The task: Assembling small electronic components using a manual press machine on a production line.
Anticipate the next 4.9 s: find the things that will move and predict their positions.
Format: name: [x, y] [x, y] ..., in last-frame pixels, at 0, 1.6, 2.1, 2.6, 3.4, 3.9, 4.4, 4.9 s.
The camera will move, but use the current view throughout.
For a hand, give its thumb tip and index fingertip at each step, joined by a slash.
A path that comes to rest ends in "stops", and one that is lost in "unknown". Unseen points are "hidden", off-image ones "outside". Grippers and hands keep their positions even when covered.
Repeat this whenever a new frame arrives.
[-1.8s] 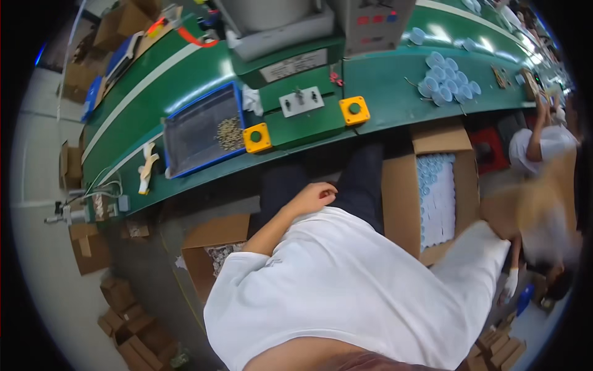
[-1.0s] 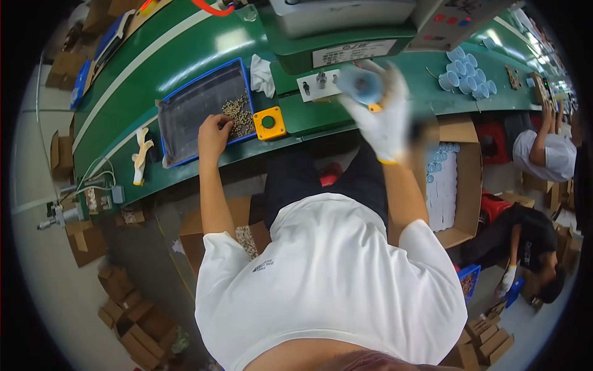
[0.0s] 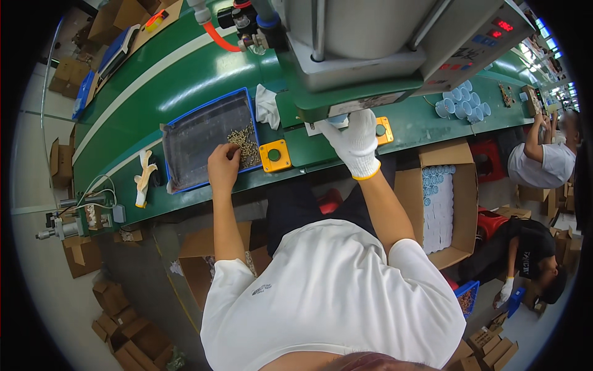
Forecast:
light blue plastic cup with wire: [338, 119] [328, 112] stops
left hand: [238, 149]/[236, 147] [240, 144]/[239, 143] [240, 143]/[238, 140] [234, 141]/[231, 139] [234, 146]/[232, 141] [273, 163]/[268, 150] [231, 144]/[225, 138] [246, 147]/[242, 145]

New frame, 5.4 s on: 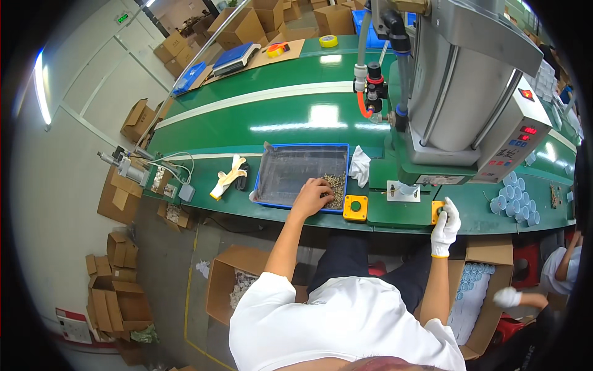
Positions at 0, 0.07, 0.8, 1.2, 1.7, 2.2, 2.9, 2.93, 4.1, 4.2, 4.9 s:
left hand: [331, 199]/[330, 194] [331, 200]/[330, 195] [331, 190]/[333, 185] [364, 183]/[365, 174] [408, 178]/[407, 168] [403, 172]/[400, 166] [371, 207]/[369, 196] [369, 209]/[367, 200] [340, 207]/[347, 185] [340, 206]/[346, 179] [342, 208]/[348, 178]
right hand: [445, 212]/[445, 205] [445, 211]/[445, 205] [445, 212]/[446, 206] [443, 212]/[445, 205] [443, 212]/[446, 207] [441, 212]/[442, 207] [443, 214]/[444, 207] [443, 215]/[444, 208] [458, 219]/[456, 217] [459, 220]/[457, 219] [461, 222]/[460, 222]

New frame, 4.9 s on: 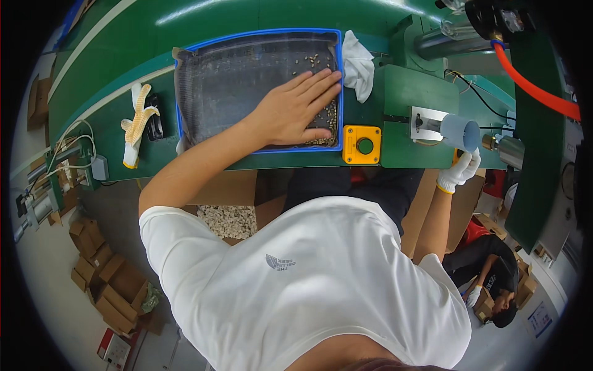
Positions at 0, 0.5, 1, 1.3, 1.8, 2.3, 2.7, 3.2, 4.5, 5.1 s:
light blue plastic cup with wire: [460, 133] [460, 133] [472, 147] [494, 166] [498, 105] [495, 69] [495, 69] [495, 69] hidden hidden
light blue plastic cup with wire: hidden hidden hidden hidden hidden hidden hidden hidden [490, 156] [452, 137]
light blue plastic cup with wire: [501, 144] [501, 144] [501, 144] [501, 144] [501, 144] [501, 144] [501, 144] [478, 127] hidden hidden
light blue plastic cup with wire: [524, 156] [524, 156] [524, 156] [524, 156] [524, 156] [524, 156] [524, 156] [507, 129] hidden hidden
light blue plastic cup with wire: [512, 153] [512, 153] [512, 153] [512, 153] [512, 153] [512, 153] [506, 145] [494, 149] hidden hidden
light blue plastic cup with wire: [518, 164] [518, 164] [518, 164] [518, 164] [518, 164] [518, 164] [507, 153] [473, 153] hidden [473, 158]
light blue plastic cup with wire: [519, 144] [519, 144] [519, 144] [519, 144] [519, 144] [519, 144] [512, 132] [514, 124] hidden hidden
light blue plastic cup with wire: [524, 152] [524, 152] [524, 152] [524, 152] [524, 152] [524, 152] [516, 143] [505, 136] hidden hidden
light blue plastic cup with wire: [525, 160] [525, 160] [525, 160] [525, 160] [525, 160] [525, 160] [520, 137] [511, 135] hidden hidden
left hand: [328, 131]/[332, 81] [316, 121]/[327, 84] [279, 58]/[276, 53] [259, 53]/[258, 48] [290, 83]/[287, 75] [321, 116]/[318, 109] [335, 117]/[332, 110] [343, 115]/[341, 108] [359, 118]/[359, 114] [361, 117]/[358, 115]
right hand: [467, 152]/[464, 149] [465, 147]/[461, 143] [452, 140]/[470, 128] [475, 142]/[491, 134] [472, 58]/[475, 53] [526, 149]/[523, 146] [514, 133]/[511, 130] [493, 122]/[491, 118] [489, 158]/[501, 149] [436, 130]/[458, 120]

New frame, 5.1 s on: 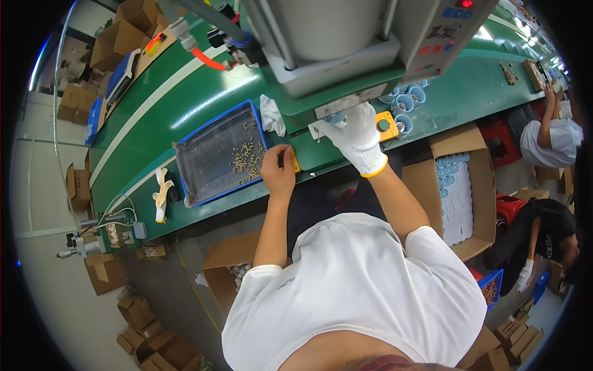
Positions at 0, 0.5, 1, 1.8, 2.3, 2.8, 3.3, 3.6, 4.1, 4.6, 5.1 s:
left hand: [288, 148]/[286, 147] [292, 167]/[289, 165] [289, 159]/[286, 157] [293, 139]/[289, 136] [317, 113]/[310, 94] [327, 111]/[320, 85] [291, 160]/[283, 157] [283, 160]/[279, 159] [264, 147]/[262, 145] [257, 146]/[255, 146] [252, 148]/[249, 148]
right hand: [317, 122]/[329, 103] [366, 125]/[371, 114] [377, 127]/[380, 114] [377, 128]/[379, 118] [380, 135]/[383, 128] [380, 135]/[382, 127] [375, 131]/[379, 120] [375, 130]/[379, 120] [379, 131]/[384, 113] [321, 125]/[336, 113] [320, 112]/[328, 93]

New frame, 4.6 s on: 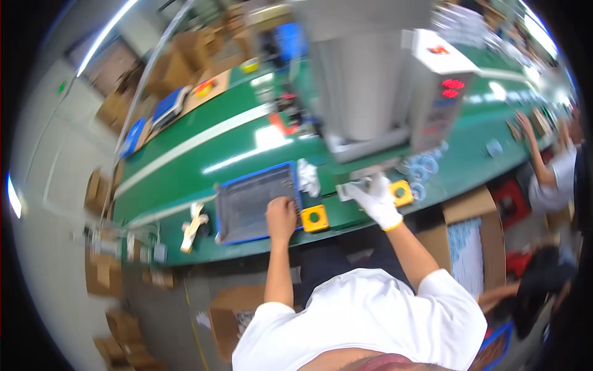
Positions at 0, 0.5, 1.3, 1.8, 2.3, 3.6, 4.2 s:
light blue plastic cup with wire: hidden hidden hidden [444, 148] [444, 157] [357, 182] [357, 181]
right hand: [349, 189]/[362, 181] [350, 178]/[357, 162] [413, 119]/[414, 116] [442, 156]/[447, 156] [443, 150]/[449, 146] [348, 185]/[359, 169] [348, 185]/[357, 170]

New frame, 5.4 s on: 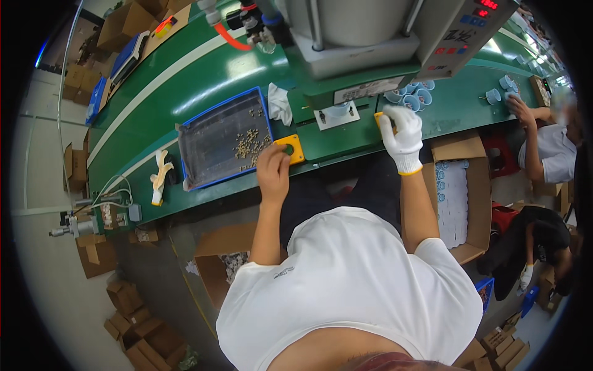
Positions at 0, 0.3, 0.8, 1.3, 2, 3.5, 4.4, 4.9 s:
left hand: [284, 154]/[283, 153] [288, 151]/[285, 149] [306, 130]/[302, 130] [301, 131]/[297, 127] [332, 95]/[327, 82] [235, 141]/[233, 137] [289, 157]/[286, 152] [287, 156]/[285, 152]
right hand: [382, 115]/[386, 109] [387, 118]/[389, 119] [373, 121]/[374, 109] [373, 122]/[375, 108] [373, 122]/[376, 109] [384, 130]/[390, 119] [382, 125]/[389, 121] [379, 128]/[388, 124]

